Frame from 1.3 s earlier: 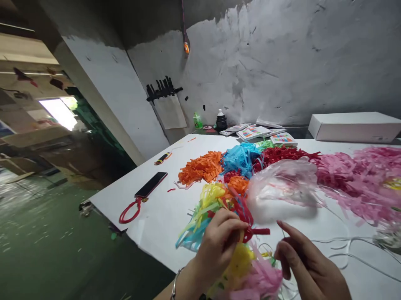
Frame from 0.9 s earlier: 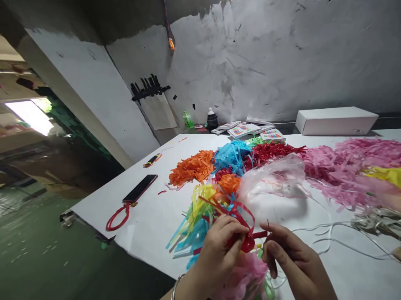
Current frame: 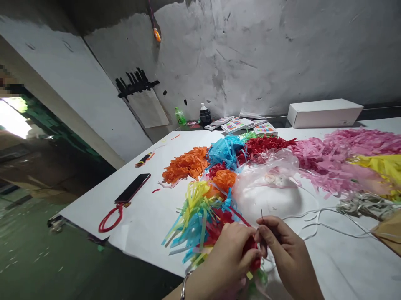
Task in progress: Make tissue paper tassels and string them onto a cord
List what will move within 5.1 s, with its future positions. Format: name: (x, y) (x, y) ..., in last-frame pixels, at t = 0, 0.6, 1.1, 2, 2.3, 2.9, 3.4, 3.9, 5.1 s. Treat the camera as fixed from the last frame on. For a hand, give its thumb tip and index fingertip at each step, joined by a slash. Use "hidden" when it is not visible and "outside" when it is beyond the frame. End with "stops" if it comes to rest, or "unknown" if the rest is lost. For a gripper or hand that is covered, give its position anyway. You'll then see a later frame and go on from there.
red tissue tassel: (241, 242) (243, 242) (243, 242) (238, 238) (256, 253) (257, 265) stops
blue tissue tassel: (227, 203) (227, 203) (227, 203) (227, 203) (227, 203) (226, 210) (245, 248) (246, 254) (260, 264)
left hand: (254, 251)/(261, 250) (248, 239)/(254, 232) (244, 239)/(252, 230) (268, 275)/(275, 267) (244, 223)/(251, 223) (238, 205)/(243, 201) (255, 227)/(262, 225) (261, 241)/(269, 245) (218, 171)/(221, 174)
right hand: (261, 226)/(256, 226) (264, 250)/(256, 243) (266, 250)/(257, 247) (284, 227)/(284, 238) (313, 218)/(313, 227) (279, 236)/(272, 235) (270, 244)/(262, 243) (265, 244)/(260, 237) unknown

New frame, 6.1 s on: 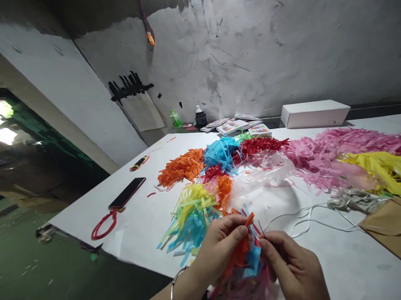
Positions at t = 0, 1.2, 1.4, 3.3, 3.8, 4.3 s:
orange tissue tassel: (239, 248) (230, 231) (227, 228) hidden hidden hidden
green tissue tassel: (187, 212) (187, 212) (187, 212) (187, 212) (191, 207) (190, 202)
yellow tissue tassel: (195, 198) (195, 198) (195, 198) (179, 187) (186, 181) (194, 208)
white cord with needle: (301, 215) (297, 216) (300, 215) hidden hidden (262, 195)
left hand: (249, 226)/(252, 228) (248, 239)/(253, 243) (255, 248)/(262, 253) (205, 201)/(211, 193) (180, 185)/(185, 180) (199, 219)/(202, 208)
right hand: (263, 241)/(260, 246) (256, 244)/(259, 258) (258, 238)/(256, 240) unknown

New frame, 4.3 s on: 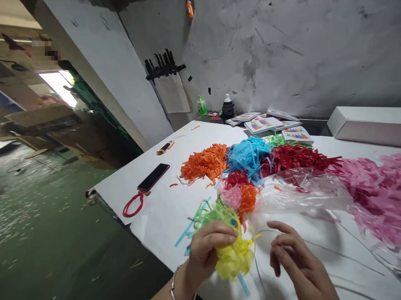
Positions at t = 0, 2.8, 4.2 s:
green tissue tassel: (216, 217) (273, 280) (275, 292)
yellow tissue tassel: (234, 256) (247, 292) outside
white cord with needle: (316, 248) outside (383, 299)
left hand: (230, 255)/(236, 243) (276, 258)/(271, 256) (278, 250)/(281, 265)
right hand: (277, 249)/(271, 255) (293, 272)/(284, 261) (304, 279)/(290, 273)

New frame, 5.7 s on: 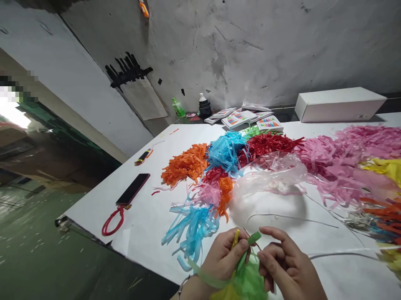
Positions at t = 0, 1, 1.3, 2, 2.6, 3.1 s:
green tissue tassel: (247, 273) (257, 278) (260, 282) stops
yellow tissue tassel: (228, 285) (236, 286) (241, 271) (236, 274) (238, 277) (237, 277)
white cord with needle: (326, 253) (351, 261) (321, 236) stops
left hand: (248, 241)/(249, 253) (254, 247)/(260, 238) (253, 254)/(263, 228) (248, 229)/(243, 235) (247, 231)/(243, 237) (249, 233)/(244, 240)
right hand: (261, 247)/(256, 234) (290, 227)/(288, 225) (259, 245)/(253, 250) (261, 248)/(257, 252) (260, 252)/(260, 264) (258, 251)/(260, 265)

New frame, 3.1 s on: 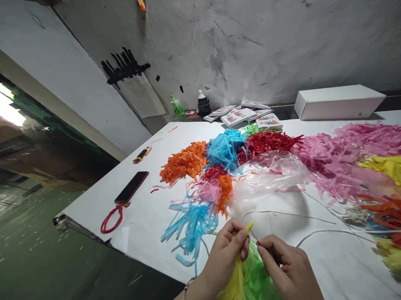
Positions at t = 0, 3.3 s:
yellow tissue tassel: (236, 273) (226, 268)
pink tissue tassel: (207, 191) (243, 223)
white cord with needle: (316, 232) (331, 241)
left hand: (248, 230)/(243, 237) (217, 213)/(216, 209)
right hand: (257, 248)/(258, 261) (280, 225)/(276, 227)

